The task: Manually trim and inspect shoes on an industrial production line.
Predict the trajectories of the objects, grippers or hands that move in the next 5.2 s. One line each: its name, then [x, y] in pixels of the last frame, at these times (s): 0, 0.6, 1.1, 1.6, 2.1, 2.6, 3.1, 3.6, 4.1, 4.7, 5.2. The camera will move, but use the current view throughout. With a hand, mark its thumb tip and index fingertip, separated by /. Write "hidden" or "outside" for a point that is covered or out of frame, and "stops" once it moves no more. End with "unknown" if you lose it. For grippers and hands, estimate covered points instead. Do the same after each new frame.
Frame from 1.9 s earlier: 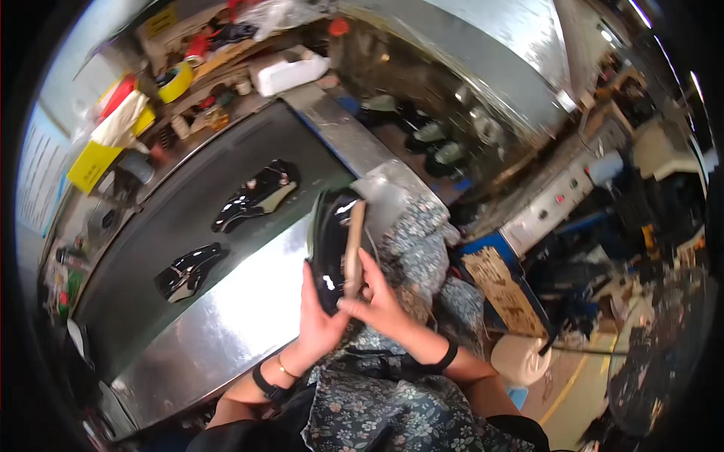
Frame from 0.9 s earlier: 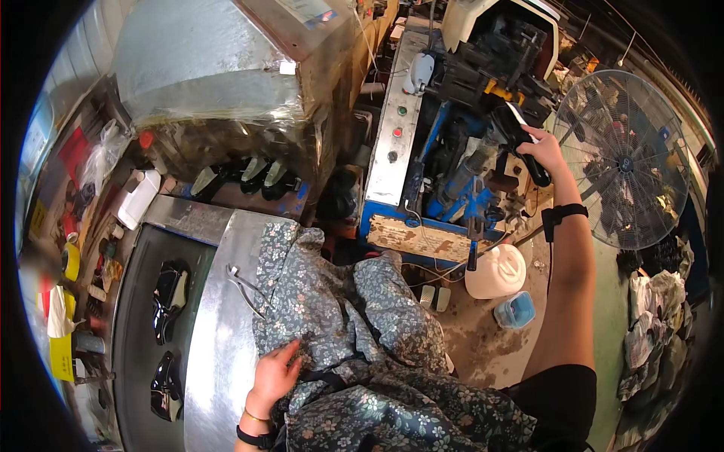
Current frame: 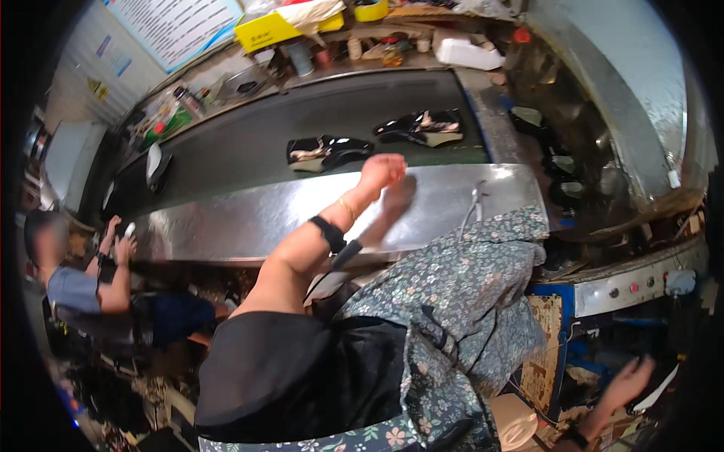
left hand: [399, 164]/[401, 160] [414, 147]/[416, 143] [419, 153]/[421, 152] [424, 159]/[427, 157] [426, 160]/[424, 157] [426, 160]/[425, 157] [426, 161]/[422, 158] [425, 157]/[422, 153] [414, 157]/[414, 154] [423, 158]/[423, 155] [423, 158]/[422, 156]
right hand: [636, 360]/[648, 355] [412, 243]/[426, 201] [364, 292]/[354, 237] [530, 282]/[524, 277] [365, 261]/[370, 252] [371, 250]/[384, 239] [368, 240]/[380, 219] [366, 241]/[379, 229] [378, 212]/[393, 202] [388, 217]/[404, 213] [356, 242]/[368, 233]

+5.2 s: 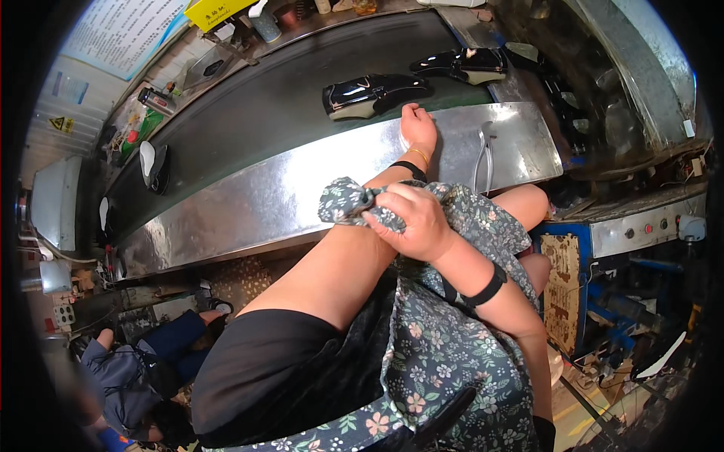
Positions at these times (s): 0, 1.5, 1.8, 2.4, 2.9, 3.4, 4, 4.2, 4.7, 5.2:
black patent shoe on a last: [659, 359] [659, 359] [659, 359] [659, 359] [659, 359] [659, 359] [659, 359] [673, 346] [657, 311] [485, 286]
black patent shoe on a last: [462, 66] [462, 66] [462, 66] [462, 66] [443, 57] [469, 99] [404, 159] [413, 160] [403, 160] [403, 160]
left hand: [420, 108]/[417, 105] [488, 232]/[497, 220] [449, 223]/[463, 210] [408, 153]/[402, 127] unknown

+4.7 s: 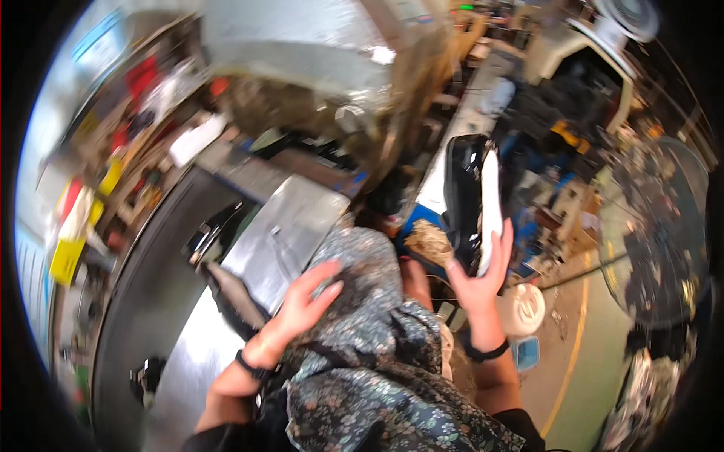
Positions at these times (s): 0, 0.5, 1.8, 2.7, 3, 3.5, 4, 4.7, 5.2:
black patent shoe on a last: [472, 203] [323, 336] [228, 190] stops
black patent shoe on a last: [235, 301] [235, 301] [347, 318] [340, 313] [339, 327] [341, 323] [345, 328] [333, 317] [324, 315]
left hand: [334, 290]/[335, 267] [308, 323]/[286, 288] [335, 255]/[353, 258] [324, 277]/[316, 258] [328, 290]/[322, 271] [329, 284]/[322, 264] [333, 291]/[326, 270] [298, 271]/[315, 264] [293, 303]/[304, 312]
right hand: [452, 261]/[496, 229] [369, 321]/[354, 311] [340, 302]/[342, 273] [356, 310]/[365, 314] [351, 298]/[342, 313] [342, 297]/[346, 298] [372, 344]/[361, 320] [335, 304]/[333, 293] [327, 307]/[337, 290]

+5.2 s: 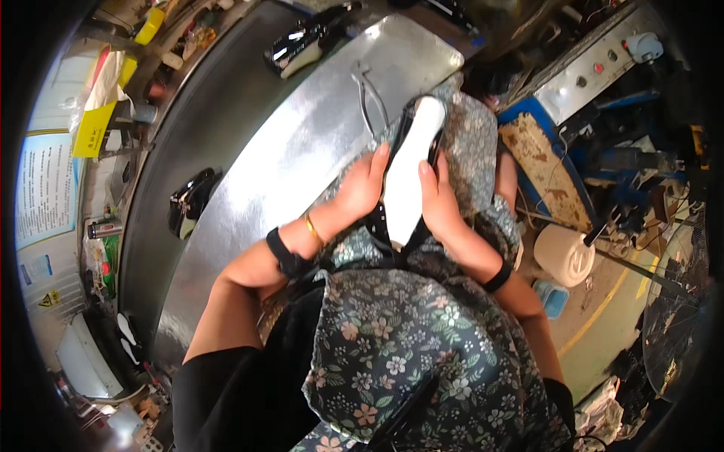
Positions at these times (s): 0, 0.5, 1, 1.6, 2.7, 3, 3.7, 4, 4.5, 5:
black patent shoe on a last: [409, 172] [373, 167] [350, 183] [399, 183] [401, 188] [402, 192] [400, 190] [399, 190] [396, 185] [372, 177]
metal lasting pliers: [369, 97] [369, 97] [366, 80] [444, 190] [433, 182] [433, 184] [429, 164] [427, 165] [423, 133] [405, 107]
left hand: [382, 148]/[388, 161] [348, 79]/[380, 94] [335, 95]/[365, 112] [415, 102]/[428, 121] [418, 112]/[430, 126] [415, 113]/[428, 127] [417, 107]/[420, 114] [420, 114]/[422, 114] [415, 154]/[413, 108] [390, 165]/[384, 101]
right hand: [422, 165]/[434, 148] [391, 175]/[396, 134] [363, 109]/[371, 101] [469, 243]/[442, 226] [434, 225]/[446, 223] [429, 218]/[437, 215] [429, 203]/[445, 203] [439, 202]/[451, 202] [429, 161]/[439, 175] [436, 89]/[459, 140]

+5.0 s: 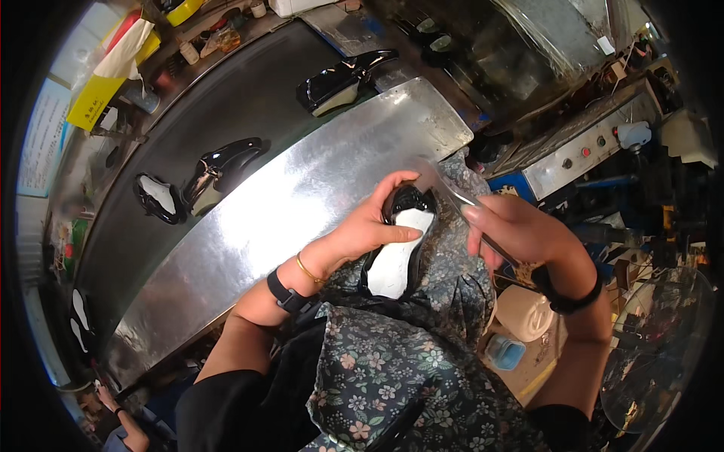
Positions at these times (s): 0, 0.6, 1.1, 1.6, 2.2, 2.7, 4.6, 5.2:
black patent shoe on a last: [399, 243] [340, 274] [548, 238] [654, 266] [651, 263] [661, 236] [639, 267] [639, 267]
black patent shoe on a last: [342, 81] [342, 81] [342, 81] [342, 81] [342, 81] [347, 81] [418, 263] [417, 259]
metal lasting pliers: [465, 206] [372, 173] [366, 170] stops
left hand: [418, 236]/[418, 176] [362, 219]/[332, 179] [398, 242]/[411, 212] [359, 251]/[364, 237] [388, 248]/[396, 234] [344, 114]/[338, 81] [428, 221]/[430, 197] [432, 220]/[431, 199]
right hand: [483, 191]/[485, 229] [385, 184]/[389, 168] [518, 264]/[533, 217] [642, 262]/[657, 249] [626, 249]/[647, 241] [648, 240]/[662, 235] [457, 253]/[439, 258] [430, 242]/[434, 249]

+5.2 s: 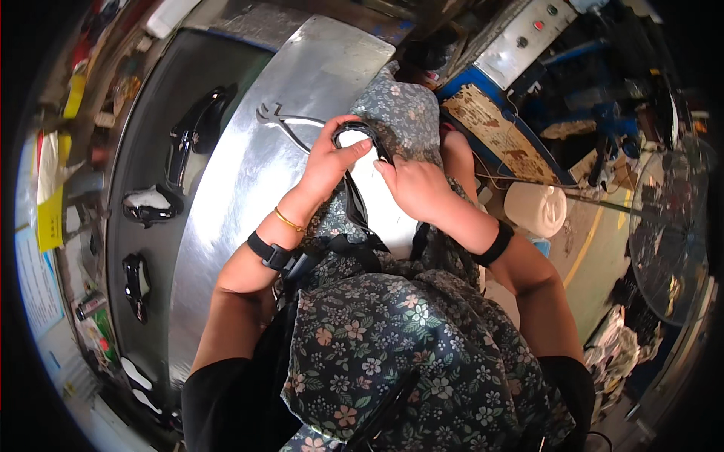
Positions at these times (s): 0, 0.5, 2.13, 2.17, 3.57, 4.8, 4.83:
black patent shoe on a last: [377, 190] [383, 195] [355, 158] [344, 168] [321, 241] [332, 234] [333, 233]
metal lasting pliers: [286, 123] [286, 123] [286, 123] [286, 123] [362, 242] [367, 243] [370, 242]
left hand: [369, 145]/[364, 123] [372, 142]/[365, 120] [357, 239]/[312, 168] [350, 244]/[307, 167] [325, 277]/[323, 217] [334, 276]/[325, 213] [334, 277]/[326, 213]
right hand: [379, 167]/[394, 172] [407, 181]/[394, 171] [420, 151]/[400, 143] [431, 140]/[410, 135] [405, 263]/[402, 250] [399, 264]/[409, 244] [400, 262]/[410, 243]

